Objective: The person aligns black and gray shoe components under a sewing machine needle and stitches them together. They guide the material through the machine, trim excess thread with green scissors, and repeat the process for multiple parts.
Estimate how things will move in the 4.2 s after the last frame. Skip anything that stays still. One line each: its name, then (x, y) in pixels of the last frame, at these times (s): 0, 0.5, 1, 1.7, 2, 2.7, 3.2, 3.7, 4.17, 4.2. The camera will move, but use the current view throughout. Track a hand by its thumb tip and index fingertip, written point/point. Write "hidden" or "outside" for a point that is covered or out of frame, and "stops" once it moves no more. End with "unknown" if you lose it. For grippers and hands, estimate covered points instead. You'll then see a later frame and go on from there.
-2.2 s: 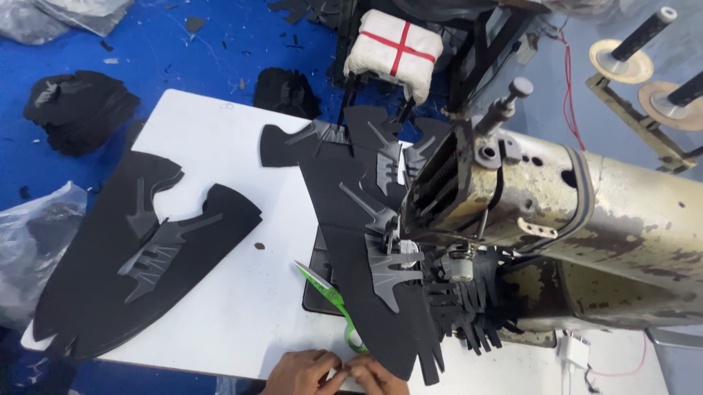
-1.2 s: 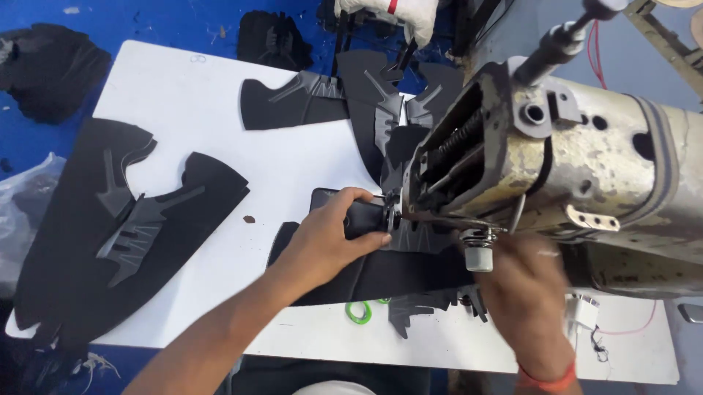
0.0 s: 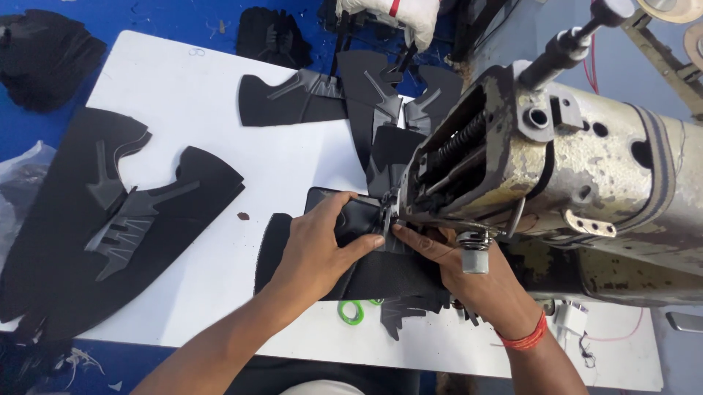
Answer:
black shoe upper with gray overlay: (373, 250) (375, 242) (374, 239) (371, 235) (377, 234) (368, 231) (366, 225) (360, 230) (356, 240) (356, 240)
left hand: (383, 241)/(361, 204) (372, 226)/(361, 185) (391, 193)/(403, 190) (407, 162)/(413, 142) (371, 235)/(354, 196) (374, 245)/(368, 203) (370, 245)/(371, 204) (364, 255)/(332, 246) (359, 208)/(351, 233) (358, 208)/(351, 233)
right hand: (443, 254)/(395, 224) (440, 252)/(396, 226) (415, 274)/(393, 237) (424, 232)/(420, 226) (427, 229)/(424, 223) (408, 254)/(406, 234) (393, 250)/(391, 235) (395, 249)/(395, 232) (392, 242)/(394, 234) (392, 242)/(394, 234)

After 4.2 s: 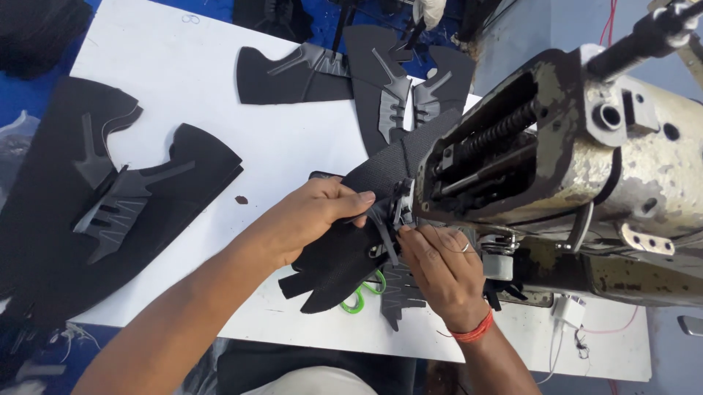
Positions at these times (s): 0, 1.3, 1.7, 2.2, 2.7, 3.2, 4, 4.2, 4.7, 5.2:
black shoe upper with gray overlay: (362, 227) (364, 225) (369, 214) (371, 209) (364, 228) (367, 229) (372, 213) (372, 212) (375, 214) (378, 213)
left hand: (370, 197)/(360, 222) (375, 193)/(367, 187) (389, 230)/(371, 190) (389, 228)/(369, 193) (372, 206)/(357, 218) (374, 205)/(346, 233) (387, 227)/(383, 191) (389, 230)/(381, 194) (394, 234)/(383, 193) (397, 231)/(379, 191)
right hand: (404, 234)/(408, 227) (405, 241)/(403, 230) (406, 249)/(400, 232) (412, 251)/(401, 230) (411, 252)/(397, 230) (408, 237)/(405, 229) (415, 252)/(401, 233) (403, 244)/(399, 235) (408, 250)/(397, 238) (425, 252)/(401, 236)

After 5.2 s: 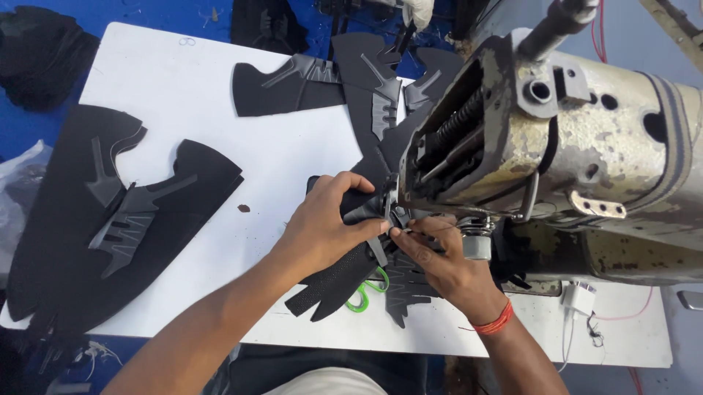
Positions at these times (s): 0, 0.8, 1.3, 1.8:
black shoe upper with gray overlay: (368, 213) (371, 221) (366, 234) (366, 233)
left hand: (386, 228)/(367, 193) (388, 230)/(363, 189) (382, 232)/(383, 184) (379, 231)/(385, 181)
right hand: (418, 248)/(391, 233) (429, 238)/(404, 222) (417, 250)/(400, 227) (420, 250)/(402, 223)

